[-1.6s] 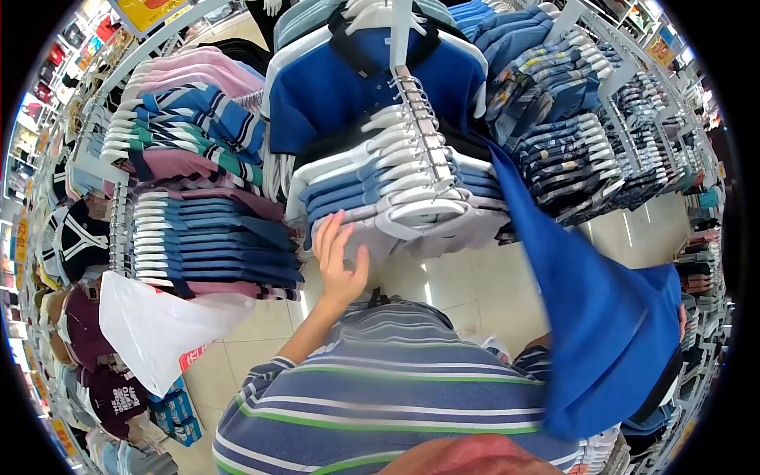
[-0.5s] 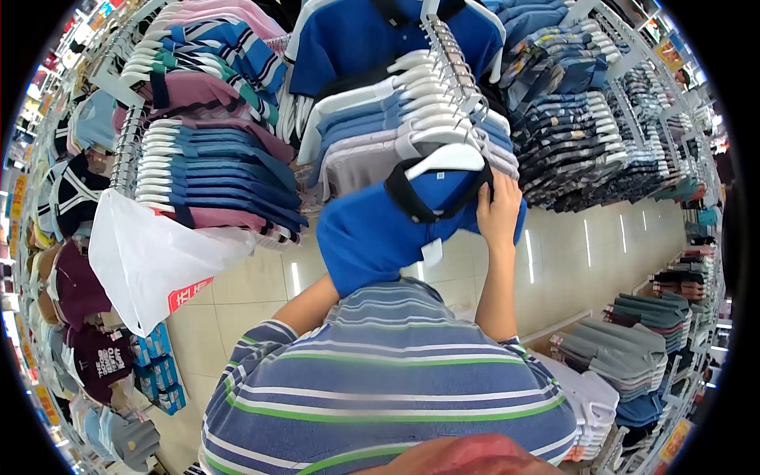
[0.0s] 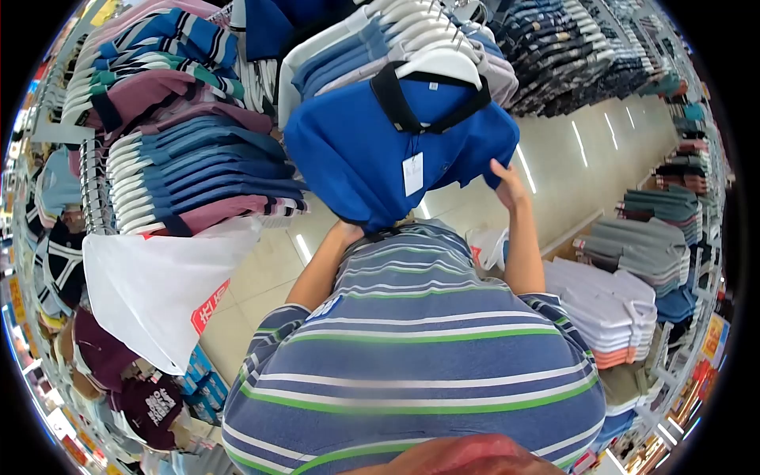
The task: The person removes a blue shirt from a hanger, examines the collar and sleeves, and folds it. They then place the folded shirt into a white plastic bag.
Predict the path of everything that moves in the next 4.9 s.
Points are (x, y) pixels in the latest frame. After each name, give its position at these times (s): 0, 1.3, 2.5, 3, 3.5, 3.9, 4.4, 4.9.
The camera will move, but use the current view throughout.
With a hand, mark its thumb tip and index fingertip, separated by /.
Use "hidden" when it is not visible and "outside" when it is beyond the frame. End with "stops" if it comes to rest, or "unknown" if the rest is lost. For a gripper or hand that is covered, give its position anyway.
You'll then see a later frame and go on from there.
blue polo shirt with black collar: (386, 148) (399, 171) (418, 152) (412, 151) (405, 162) stops
left hand: (361, 192)/(381, 193) (392, 223)/(395, 213) (428, 204)/(418, 187) (421, 201)/(413, 185) (406, 210)/(400, 199) (372, 204)/(368, 197) (377, 209)/(371, 199) (381, 231)/(377, 226)
right hand: (491, 161)/(484, 149) (448, 213)/(461, 190) (477, 182)/(469, 180) (475, 185)/(466, 180) (440, 202)/(441, 180) (440, 184)/(440, 173) (428, 193)/(430, 177) (433, 230)/(437, 210)

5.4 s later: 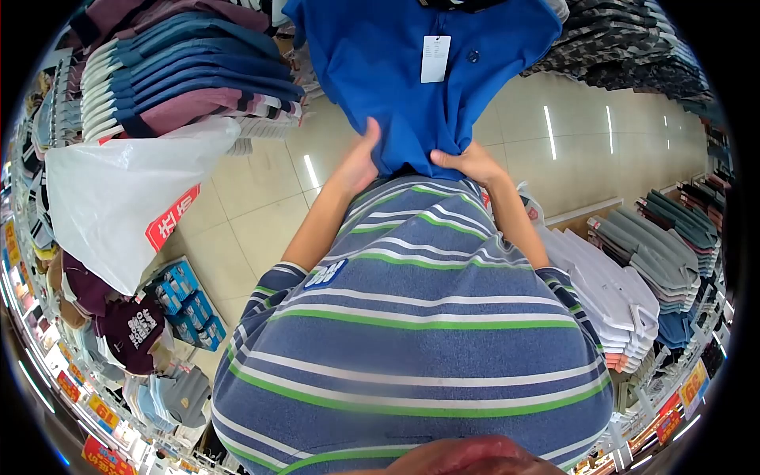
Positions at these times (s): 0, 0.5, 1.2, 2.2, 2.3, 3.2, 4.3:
blue polo shirt with black collar: (416, 71) (423, 68) (430, 64) (434, 69) (432, 69) (430, 70) (439, 78)
left hand: (376, 118)/(395, 117) (400, 129)/(393, 106) (430, 131)/(422, 112) (431, 119)/(421, 103) (428, 117)/(419, 101) (403, 116)/(396, 118) (403, 121)/(408, 109)
right hand: (431, 151)/(435, 128) (458, 109)/(460, 98) (447, 114)/(432, 108) (485, 118)/(474, 126) (486, 117)/(475, 125) (482, 148)/(476, 150) (504, 124)/(491, 124)

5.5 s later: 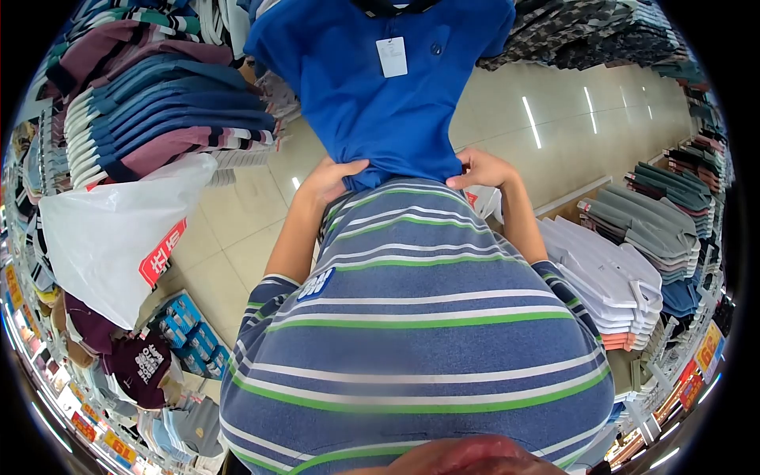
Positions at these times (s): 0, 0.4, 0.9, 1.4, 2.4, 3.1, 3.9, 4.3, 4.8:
blue polo shirt with black collar: (386, 85) (384, 81) (389, 76) (392, 79) (386, 66) (412, 28) (402, 39) (399, 58) (419, 49)
left hand: (370, 165)/(370, 140) (384, 133)/(379, 118) (396, 109)/(425, 107) (405, 143)/(407, 133) (354, 143)/(343, 132) (338, 28)/(327, 12) (382, 56)/(380, 18) (409, 25)/(416, 11) (422, 14)/(425, 13)
right hand: (448, 188)/(444, 177) (464, 116)/(450, 124) (433, 150)/(420, 139) (446, 111)/(437, 111) (436, 130)/(440, 130) (432, 137)/(428, 133) outside/(430, 16) (428, 7)/(426, 26) (439, 25)/(438, 20)

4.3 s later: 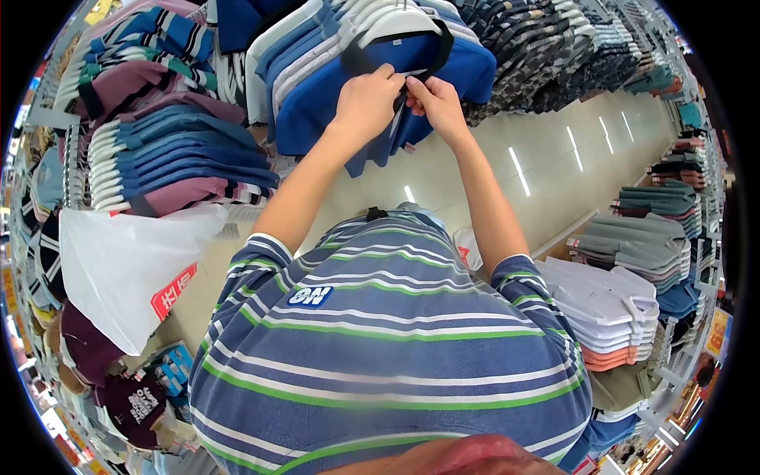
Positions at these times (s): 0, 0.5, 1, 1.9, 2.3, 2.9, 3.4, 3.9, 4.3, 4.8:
blue polo shirt with black collar: (386, 125) (401, 116) (407, 120) (407, 132) (405, 140) (401, 135) (396, 136) (391, 127) (392, 127) (383, 109)
left hand: (394, 95)/(399, 82) (403, 85)/(406, 83) (416, 96)/(416, 89) (410, 86)/(411, 87) (418, 96)/(415, 90) (412, 99)/(412, 89) (412, 91)/(412, 81) (400, 83)/(400, 78) (378, 116)/(377, 108) (356, 82)/(340, 59)
right hand: (409, 78)/(408, 94) (418, 93)/(417, 88) (424, 88)/(422, 100) (419, 102)/(426, 95) (423, 98)/(428, 97) (417, 100)/(418, 107) (423, 100)/(420, 103) (438, 101)/(439, 101) (449, 108)/(445, 108) (444, 59)/(465, 34)

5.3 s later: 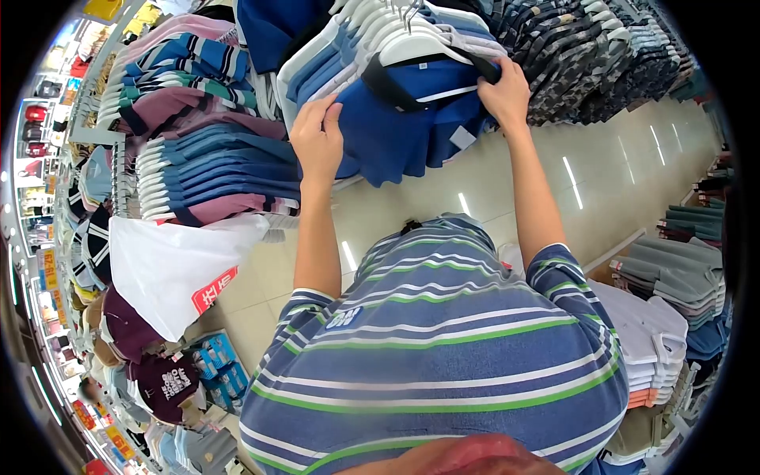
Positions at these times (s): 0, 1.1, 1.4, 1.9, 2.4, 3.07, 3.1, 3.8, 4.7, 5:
blue polo shirt with black collar: (398, 131) (419, 117) (415, 118) (431, 116) (409, 134) (382, 177) (384, 183) (380, 204) (444, 172) (459, 190)
left hand: (338, 103)/(335, 96) (358, 63)/(355, 66) (348, 61)/(343, 63) (353, 70)/(350, 69) (353, 83)/(354, 83) (332, 180)/(339, 183) (336, 183)/(343, 187) (346, 211)/(349, 211) (432, 226)/(435, 216) (445, 176)/(446, 137)
right hand: (484, 76)/(495, 59) (494, 86)/(479, 85) (478, 90)/(467, 86) (493, 89)/(480, 82) (444, 99)/(447, 108) (420, 162)/(422, 160) (420, 167)/(422, 163) (412, 166)/(420, 165) (476, 144)/(466, 131) (471, 160)/(451, 146)

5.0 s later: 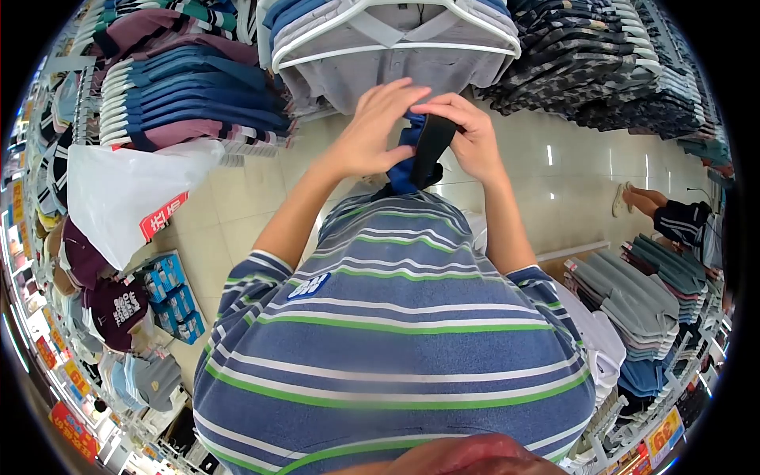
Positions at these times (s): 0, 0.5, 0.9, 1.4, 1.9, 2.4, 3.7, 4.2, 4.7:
blue polo shirt with black collar: (418, 152) (412, 143) (392, 138) (373, 196) (378, 213) (386, 210) (375, 219) (371, 210) (366, 197)
left hand: (408, 135)/(418, 95) (402, 119)/(414, 102) (371, 148)/(386, 131) (316, 240)/(330, 227) (298, 283)/(322, 281) (346, 232)/(345, 218) (370, 170)/(381, 149) (345, 219)/(397, 196) (333, 189)/(396, 239)
right hand: (440, 124)/(420, 106) (416, 157)/(451, 103) (403, 145)/(410, 96) (467, 197)/(451, 184) (466, 232)/(450, 214) (471, 244)/(454, 225) (421, 262)/(402, 244) (430, 254)/(418, 233) (432, 260)/(415, 239)

